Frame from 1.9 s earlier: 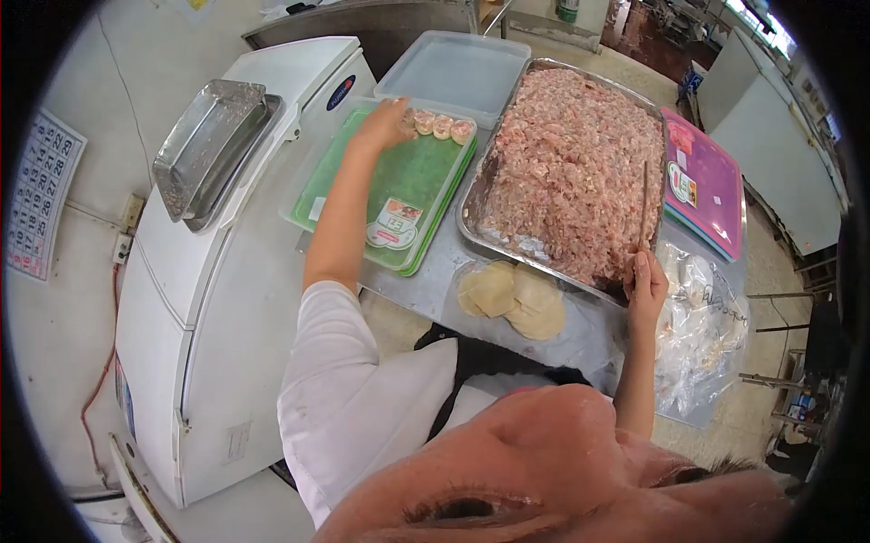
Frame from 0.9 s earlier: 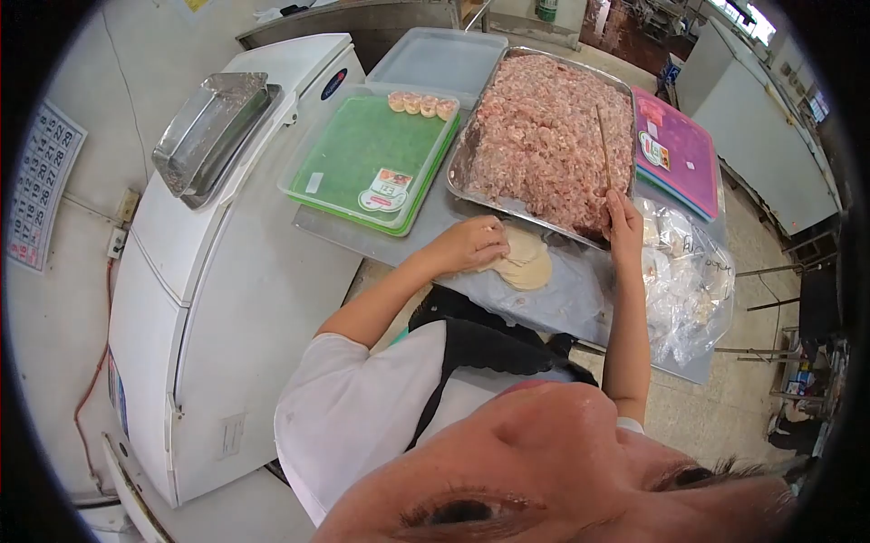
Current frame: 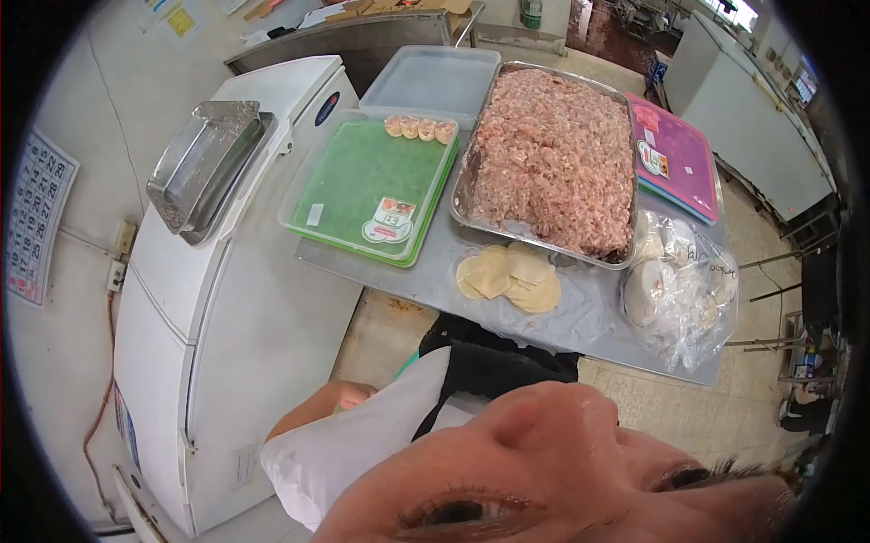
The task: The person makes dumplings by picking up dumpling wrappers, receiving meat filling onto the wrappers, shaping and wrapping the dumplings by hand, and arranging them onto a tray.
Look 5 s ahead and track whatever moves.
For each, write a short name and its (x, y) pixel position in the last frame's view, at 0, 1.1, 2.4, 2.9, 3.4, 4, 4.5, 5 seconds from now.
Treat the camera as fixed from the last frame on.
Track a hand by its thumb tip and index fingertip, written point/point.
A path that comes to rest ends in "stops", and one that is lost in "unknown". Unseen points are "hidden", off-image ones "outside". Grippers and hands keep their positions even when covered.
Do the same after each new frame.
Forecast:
flat metal spreader: hidden hidden (600, 242) (588, 227) (571, 246) (581, 242) (552, 237) (567, 169)
round dumpling wrapper: hidden (483, 269) (510, 179) (506, 186) (495, 172) (489, 172) (477, 161) (538, 157)
left hand: (383, 410)/(385, 410) (485, 260)/(489, 249) (504, 168)/(510, 162) (504, 166)/(509, 166) (486, 160)/(495, 151) (484, 157)/(492, 153) (468, 152)/(476, 140) (506, 126)/(536, 123)
right hand: (646, 459)/(653, 466) (674, 285)/(672, 272) (624, 245)/(629, 238) (625, 230)/(638, 233) (595, 256)/(604, 260) (609, 243)/(617, 244) (569, 236)/(584, 245) (585, 179)/(584, 193)

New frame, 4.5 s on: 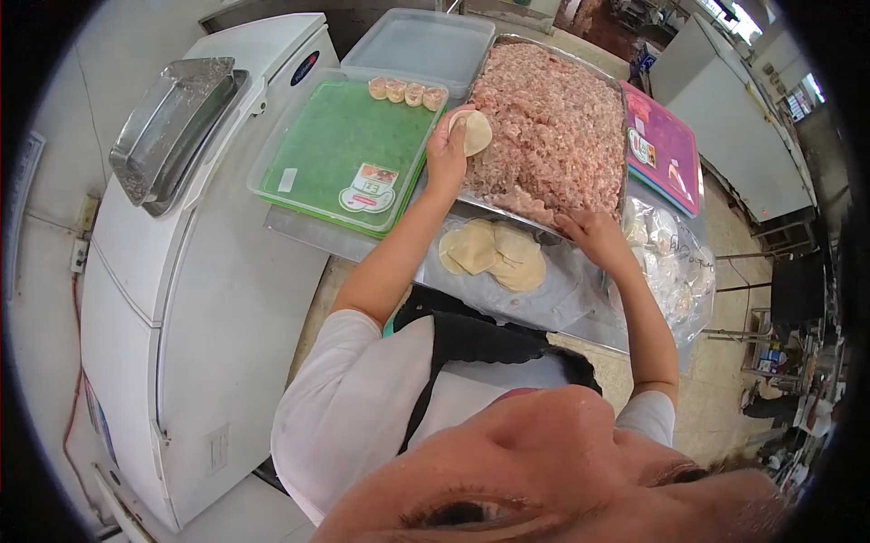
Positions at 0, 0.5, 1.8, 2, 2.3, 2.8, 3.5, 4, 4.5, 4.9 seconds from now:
flat metal spreader: (544, 216) (566, 149) (567, 187) (570, 174) (588, 193) (556, 183) (583, 156) (598, 161) (568, 165) (589, 215)
round dumpling wrapper: (472, 132) (541, 134) (529, 159) (522, 158) (526, 156) (522, 164) (345, 95) (365, 85) stops
left hand: (464, 121)/(472, 110) (510, 98)/(541, 99) (545, 194)/(553, 159) (544, 183)/(539, 160) (543, 181)/(538, 147) (539, 193)/(538, 168) (353, 110)/(347, 86) (366, 92)/(360, 51) (453, 149)/(463, 115) (473, 261)/(474, 248)
right hand: (561, 217)/(575, 227) (585, 162)/(580, 175) (594, 223)/(591, 209) (610, 208)/(611, 194) (617, 217)/(618, 207) (607, 219)/(607, 201) (594, 198)/(586, 194) (599, 204)/(594, 196) (587, 202)/(586, 191) (622, 225)/(628, 229)

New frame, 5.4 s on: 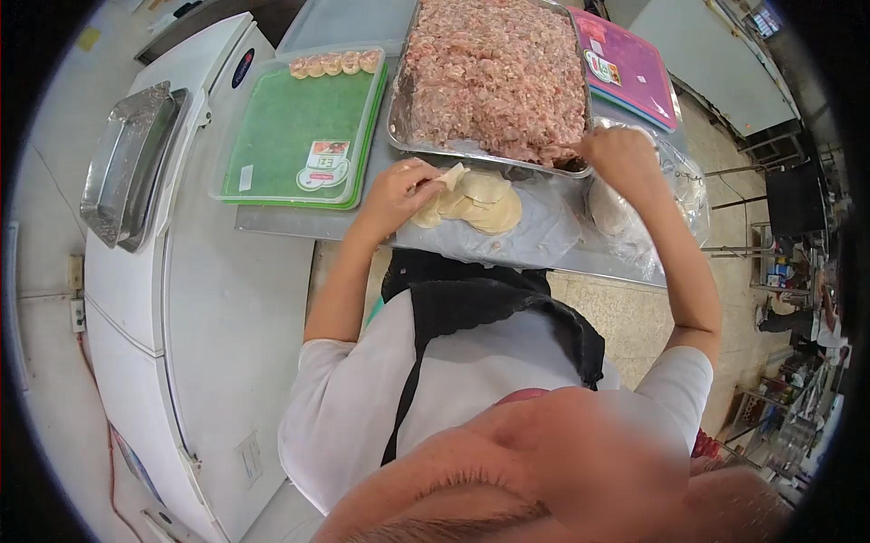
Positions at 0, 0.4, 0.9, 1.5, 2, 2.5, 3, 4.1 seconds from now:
flat metal spreader: (555, 147) (541, 139) (544, 155) (553, 154) (515, 81) (518, 106) (533, 106) (513, 109)
round dumpling wrapper: (450, 179) (444, 176) (412, 143) (467, 112) (489, 66) (449, 82) (469, 89) (468, 98)
left hand: (433, 183)/(440, 173) (430, 175)/(436, 165) (408, 144)/(417, 126) (472, 105)/(461, 119) (443, 52)/(483, 46) (399, 55)/(447, 50) (500, 104)/(487, 43) (487, 124)/(488, 92)
right hand: (590, 148)/(599, 152) (570, 136)/(581, 141) (569, 159)/(578, 165) (579, 153)/(579, 155) (535, 104)/(535, 94) (566, 131)/(564, 110) (578, 140)/(575, 137) (561, 132)/(557, 120)

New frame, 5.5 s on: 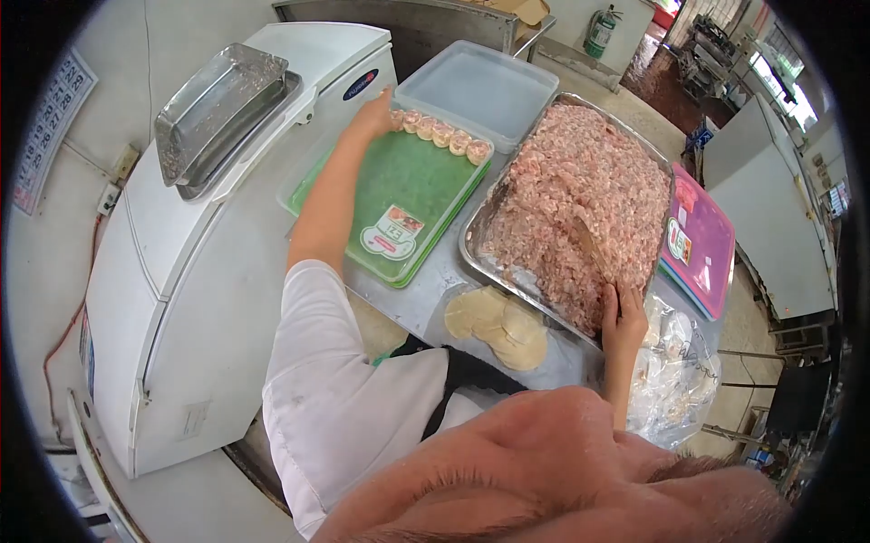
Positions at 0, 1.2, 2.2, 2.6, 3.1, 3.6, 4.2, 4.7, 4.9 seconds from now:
flat metal spreader: (593, 251) (599, 261) (598, 256) (599, 254) (600, 253) (602, 256) (604, 248) (595, 243) (603, 223)
left hand: (400, 122)/(391, 85) (589, 155)/(604, 97) (548, 167)/(559, 125) (529, 116)/(567, 123) (503, 102)/(531, 156) (559, 188)/(580, 166) (555, 201)/(568, 166) (548, 175)/(557, 160) (541, 168)/(552, 154)
right hand: (613, 289)/(618, 282) (614, 297)/(624, 297) (612, 296)/(621, 291) (615, 294)/(624, 293) (615, 292)/(623, 290) (617, 294)/(625, 294) (615, 291)/(622, 285) (625, 246)/(639, 248) (627, 224)/(642, 228)

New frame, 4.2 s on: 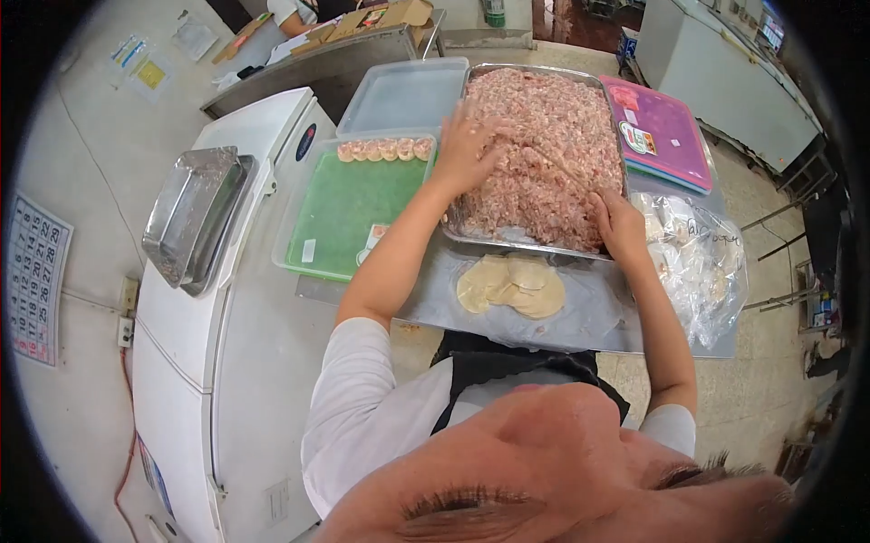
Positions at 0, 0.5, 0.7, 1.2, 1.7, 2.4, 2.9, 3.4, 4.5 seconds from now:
flat metal spreader: (563, 170) (554, 171) (554, 152) (612, 158) (615, 246) (598, 250) hidden hidden (519, 231)
round dumpling wrapper: hidden hidden hidden hidden hidden (503, 271) (484, 148) (475, 140) (467, 137)
left hand: (501, 153)/(496, 119) (484, 135)/(485, 119) (476, 132)/(479, 116) (474, 130)/(473, 115) (539, 262)/(548, 249) (505, 258)/(506, 254) (473, 130)/(484, 123) (474, 127)/(479, 122) (465, 124)/(469, 118)
right hand: (592, 200)/(597, 193) (580, 159)/(596, 155) (574, 141)/(591, 138) (634, 147)/(656, 136) (636, 245)/(646, 247) (620, 251)/(623, 253) (528, 237)/(533, 235) (543, 210)/(546, 209) (543, 231)/(555, 230)

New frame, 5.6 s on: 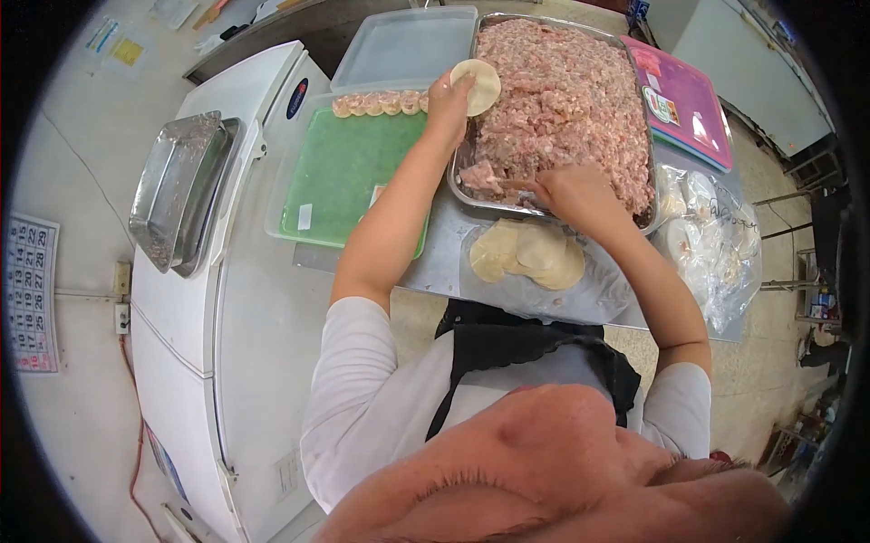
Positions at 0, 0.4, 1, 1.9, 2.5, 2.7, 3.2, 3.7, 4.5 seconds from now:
flat metal spreader: (511, 183) (582, 138) (501, 180) (544, 201) (591, 142) (588, 127) (623, 158) (610, 204) (601, 190)
round dumpling wrapper: (474, 87) (518, 109) (486, 89) (481, 94) (488, 98) (515, 111) (558, 130) (575, 182) (571, 164)
left hand: (475, 74)/(477, 66) (494, 73)/(530, 80) (443, 56)/(489, 61) (445, 65)/(483, 67) (451, 65)/(490, 69) (477, 69)/(525, 79) (531, 92)/(561, 93) (596, 217)/(606, 184) (586, 194)/(593, 160)
right hand: (532, 186)/(552, 191) (612, 161)/(611, 164) (548, 196)/(543, 188) (578, 197)/(595, 199) (634, 166)/(632, 155) (634, 168)/(631, 153) (661, 189)/(655, 169) (648, 234)/(643, 218) (640, 224)/(632, 209)

